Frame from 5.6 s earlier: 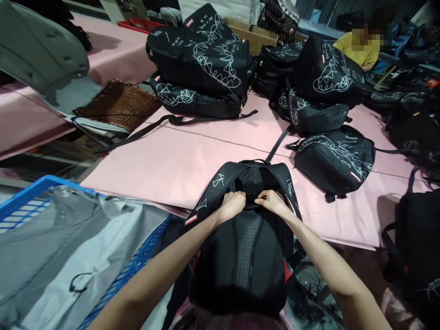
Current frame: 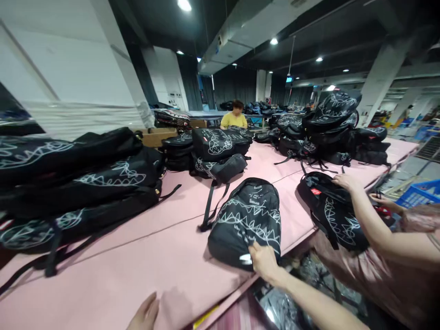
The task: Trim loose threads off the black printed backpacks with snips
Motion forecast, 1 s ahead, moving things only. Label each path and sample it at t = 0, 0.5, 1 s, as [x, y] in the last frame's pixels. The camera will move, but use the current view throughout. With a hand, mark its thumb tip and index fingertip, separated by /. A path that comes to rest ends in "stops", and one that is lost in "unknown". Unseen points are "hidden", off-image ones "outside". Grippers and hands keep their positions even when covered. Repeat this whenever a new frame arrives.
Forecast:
black printed backpack: [246, 225] outside outside
small thread snips: hidden outside [217, 307]
right hand: [255, 257]/[253, 257] outside [224, 301]/[218, 302]

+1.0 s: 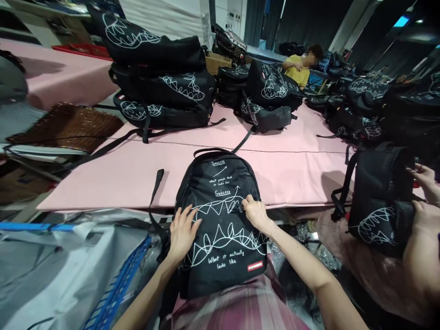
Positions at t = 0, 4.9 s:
left hand: [198, 220]/[197, 210] outside

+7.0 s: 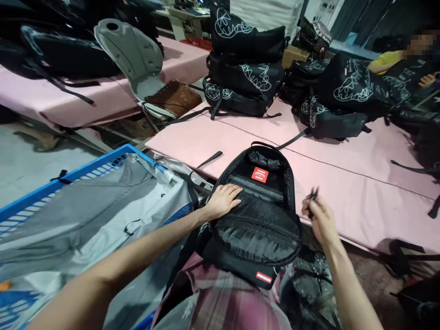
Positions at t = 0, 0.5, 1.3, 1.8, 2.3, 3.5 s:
black printed backpack: [256, 216] [245, 220] [243, 222] [240, 218] [245, 218] [248, 216]
small thread snips: [313, 196] [270, 234] [265, 196] [267, 193] [272, 174] [315, 229]
left hand: [240, 200]/[241, 190] [254, 198]/[245, 200] [228, 194]/[226, 188] [238, 184]/[237, 182] [246, 186]/[246, 181] [292, 216]/[291, 213]
right hand: [307, 205]/[305, 202] [272, 231]/[266, 235] [265, 197]/[263, 197] [269, 196]/[263, 193] [272, 174]/[271, 175] [296, 220]/[293, 224]

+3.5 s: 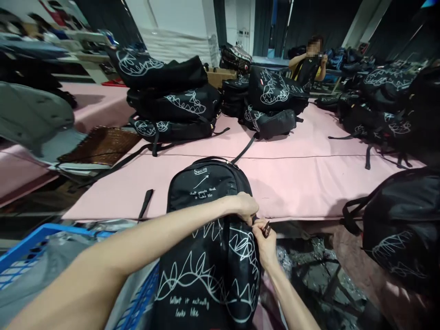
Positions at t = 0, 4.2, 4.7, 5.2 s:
black printed backpack: [210, 246] hidden [189, 191] [186, 252]

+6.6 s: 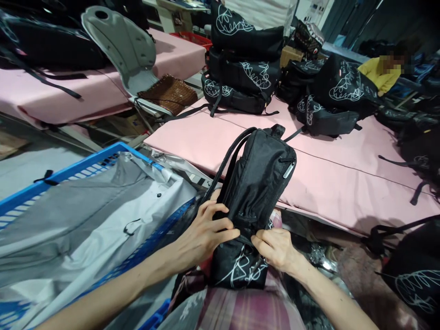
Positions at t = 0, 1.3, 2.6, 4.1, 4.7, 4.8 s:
black printed backpack: [253, 207] [248, 209] [255, 199] [261, 210] [271, 209] [270, 210]
small thread snips: hidden [266, 246] hidden [292, 218] [299, 224] [298, 229]
left hand: [226, 233]/[240, 236] [232, 237]/[233, 234] [220, 188]/[224, 185] [269, 191]/[275, 190] [270, 220]/[261, 229] [273, 227]/[267, 219]
right hand: [259, 244]/[252, 243] [261, 241]/[258, 242] [300, 232]/[287, 219] [278, 222]/[279, 223] [285, 227]/[288, 229] [285, 235]/[288, 231]

